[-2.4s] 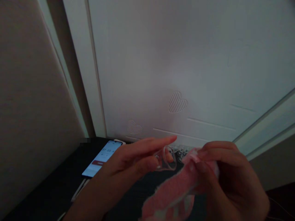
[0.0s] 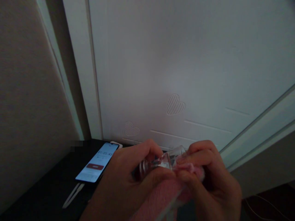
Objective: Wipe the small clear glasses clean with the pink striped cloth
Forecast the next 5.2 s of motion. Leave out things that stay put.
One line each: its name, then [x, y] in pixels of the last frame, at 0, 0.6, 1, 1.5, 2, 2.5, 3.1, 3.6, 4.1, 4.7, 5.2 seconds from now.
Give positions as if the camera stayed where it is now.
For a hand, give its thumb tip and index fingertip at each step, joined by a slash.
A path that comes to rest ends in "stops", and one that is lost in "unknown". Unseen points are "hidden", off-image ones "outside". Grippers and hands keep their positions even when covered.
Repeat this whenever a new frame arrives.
small clear stemmed glass: [164, 161] [180, 151] [181, 145] [177, 149] [174, 151] [163, 145] [163, 148] [157, 155] [150, 153] [150, 152] [150, 156]
pink and white striped cloth: [168, 193] [176, 187] [175, 179] [174, 184] [169, 185] [157, 185] [155, 185] [161, 190] [154, 197] [156, 197] [151, 195]
left hand: [170, 168]/[161, 169] [167, 160]/[166, 159] [164, 159]/[165, 141] [158, 160]/[159, 145] [156, 166]/[161, 148] [146, 151]/[154, 132] [147, 155]/[153, 148] [163, 167]/[161, 148] [159, 162]/[160, 151] [158, 162]/[157, 144] [159, 157]/[158, 153]
right hand: [182, 165]/[183, 170] [195, 154]/[196, 161] [194, 151]/[196, 157] [192, 151]/[194, 155] [190, 150]/[190, 153] [177, 153]/[178, 154] [177, 152]/[178, 156] [173, 158]/[173, 161] [163, 167]/[162, 164] [162, 166]/[155, 157] [159, 174]/[158, 160]

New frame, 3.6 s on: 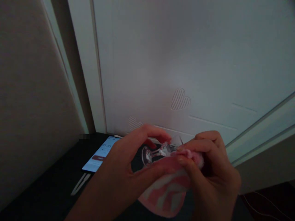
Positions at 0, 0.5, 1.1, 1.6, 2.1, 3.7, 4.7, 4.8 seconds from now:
small clear stemmed glass: [164, 150] [156, 148] [156, 147] [156, 151] [157, 152] [146, 137] [158, 163] [159, 163]
pink and white striped cloth: [168, 184] [162, 191] [164, 190] [159, 188] [159, 188] [154, 169] [170, 175] [174, 174]
left hand: [169, 162]/[167, 143] [165, 157]/[167, 146] [165, 157]/[163, 140] [166, 152]/[164, 148] [166, 157]/[166, 151] [151, 141]/[152, 135] [166, 164]/[166, 164] [169, 174]/[168, 164]
right hand: [179, 154]/[180, 156] [170, 162]/[169, 159] [168, 161]/[162, 153] [165, 168]/[165, 155] [181, 165]/[181, 162] [168, 162]/[163, 147] [191, 145]/[193, 141] [190, 144]/[193, 141]

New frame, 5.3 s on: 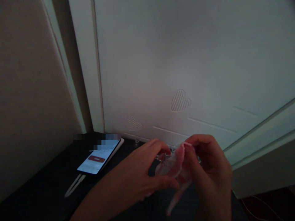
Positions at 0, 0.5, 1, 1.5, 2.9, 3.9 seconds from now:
small clear stemmed glass: [164, 160] [165, 163] [151, 158] [144, 143] [140, 146] [142, 153]
pink and white striped cloth: [177, 172] [179, 175] [156, 185] [144, 172] [155, 167] [161, 160]
left hand: [179, 182]/[172, 158] [175, 177]/[171, 163] [164, 169]/[168, 154] [160, 143]/[164, 135] [156, 141]/[159, 128] [162, 158]/[172, 143]
right hand: [186, 147]/[187, 144] [187, 147]/[186, 145] [188, 148]/[192, 140] [158, 157]/[165, 135] [150, 158]/[159, 154] [161, 164]/[165, 155]

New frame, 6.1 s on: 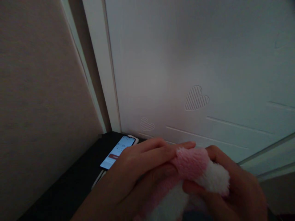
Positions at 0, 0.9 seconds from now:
pink and white striped cloth: [184, 178] [166, 167]
left hand: [178, 167]/[197, 151] [154, 147]/[160, 136]
right hand: [181, 177]/[190, 173] [168, 153]/[171, 151]

